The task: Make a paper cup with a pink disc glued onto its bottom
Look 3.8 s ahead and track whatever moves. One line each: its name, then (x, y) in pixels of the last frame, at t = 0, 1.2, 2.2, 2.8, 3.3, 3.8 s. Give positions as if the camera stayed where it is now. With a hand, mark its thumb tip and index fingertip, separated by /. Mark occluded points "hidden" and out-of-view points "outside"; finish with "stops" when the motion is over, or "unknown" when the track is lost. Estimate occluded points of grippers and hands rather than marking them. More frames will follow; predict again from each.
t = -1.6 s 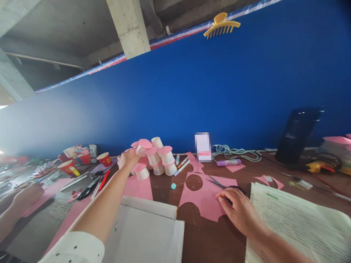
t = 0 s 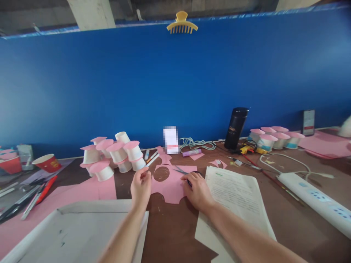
black-handled scissors: (186, 175) (187, 175) (192, 169) (195, 162) (194, 163) (192, 165)
right hand: (186, 182)/(182, 180) (192, 178)/(192, 176) (196, 173)/(193, 168) (197, 167)/(194, 161) (196, 167)/(193, 162) (194, 169)/(192, 162)

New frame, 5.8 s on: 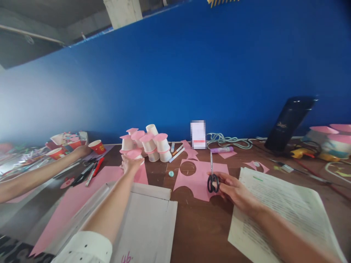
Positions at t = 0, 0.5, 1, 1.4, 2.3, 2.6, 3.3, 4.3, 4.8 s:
black-handled scissors: (213, 178) (212, 178) (215, 175) (231, 167) (230, 169) (230, 168) (228, 171) (224, 173) (228, 168)
white paper cup with pink disc: (135, 157) (132, 158) (150, 159) (195, 160) (193, 165) (191, 162) (201, 176) (200, 179) (200, 179)
left hand: (144, 158)/(124, 154) (138, 158)/(118, 155) (157, 162)/(136, 149) (199, 166)/(183, 149) (197, 169)/(182, 153) (195, 167)/(179, 152) (205, 184)/(193, 157) (192, 175)/(186, 153) (174, 160)/(175, 161)
right hand: (215, 183)/(208, 174) (214, 183)/(207, 174) (216, 180)/(211, 170) (226, 169)/(223, 162) (226, 170)/(224, 163) (226, 170)/(224, 162) (226, 171)/(223, 162) (224, 172)/(221, 164) (228, 172)/(226, 161)

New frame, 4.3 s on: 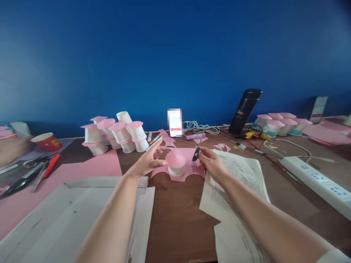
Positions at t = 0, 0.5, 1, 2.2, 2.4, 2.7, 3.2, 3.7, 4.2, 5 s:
black-handled scissors: (197, 152) (200, 148) (204, 152) (206, 147) stops
white marker pen: (155, 144) (155, 144) (158, 141) (218, 142) (216, 144) (209, 149) (206, 153) (199, 160) (197, 165) (198, 163)
small pale purple marker cap: hidden hidden hidden (171, 149) (166, 151) (158, 153) (148, 156) stops
left hand: (168, 158)/(163, 140) (151, 148)/(152, 149) (154, 151)/(153, 151) (170, 153)/(170, 147) (156, 152)/(156, 146) (156, 153)/(156, 149) (184, 173)/(171, 143) (182, 168)/(170, 143) stops
right hand: (197, 154)/(195, 147) (201, 153)/(199, 145) (207, 158)/(204, 154) (208, 144)/(201, 143) (206, 144)/(201, 144) (195, 153)/(195, 159) (195, 160)/(195, 162) (190, 168)/(191, 170) (189, 173)/(188, 172) (190, 168)/(192, 171)

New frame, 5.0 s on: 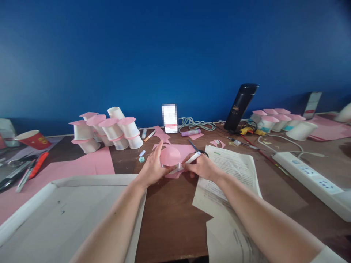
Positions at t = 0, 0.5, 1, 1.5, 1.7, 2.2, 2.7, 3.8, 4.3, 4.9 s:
white marker pen: (191, 159) (193, 153) (192, 150) (190, 149) (191, 149) (191, 147) (186, 143) (179, 140) (175, 139) (175, 199)
right hand: (184, 165)/(186, 168) (185, 160)/(187, 165) (184, 156)/(186, 160) (183, 156)/(184, 158) (183, 155)/(184, 158) (183, 153)/(184, 157) (178, 151)/(181, 153) unknown

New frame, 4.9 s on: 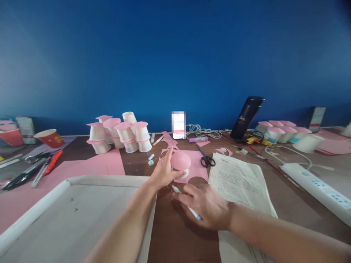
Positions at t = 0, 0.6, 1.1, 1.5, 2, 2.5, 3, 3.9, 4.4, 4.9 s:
white paper cup with pink disc: (181, 164) (181, 163) (181, 163) (181, 163) (181, 164) (181, 164) (181, 164) (181, 163) (162, 146) (154, 149)
white marker pen: (187, 203) (179, 197) (182, 197) (194, 197) (202, 186) (204, 173) (200, 155) (197, 152) (209, 154) (203, 156)
left hand: (185, 172)/(173, 146) (185, 173)/(173, 145) (186, 172)/(174, 145) (186, 173)/(174, 145) (186, 172)/(174, 146) (186, 171)/(175, 145) (185, 172)/(175, 145) (186, 171)/(176, 145) (168, 150)/(147, 136) (160, 152)/(140, 137)
right hand: (187, 207)/(175, 196) (182, 191)/(171, 183) (178, 197)/(172, 187) (187, 198)/(183, 193) (198, 186)/(187, 183) (197, 172)/(191, 169) (190, 160)/(191, 162) (189, 156)/(192, 157) (198, 151)/(195, 148) (195, 154)/(190, 152)

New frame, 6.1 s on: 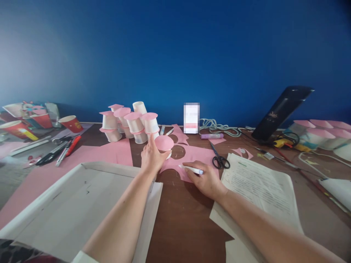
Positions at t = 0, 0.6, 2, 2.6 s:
white paper cup with pink disc: (165, 146) (165, 146) (171, 154) (171, 154)
left hand: (169, 150)/(153, 133) (170, 151)/(155, 133) (175, 160)/(165, 136) (175, 160)/(165, 136)

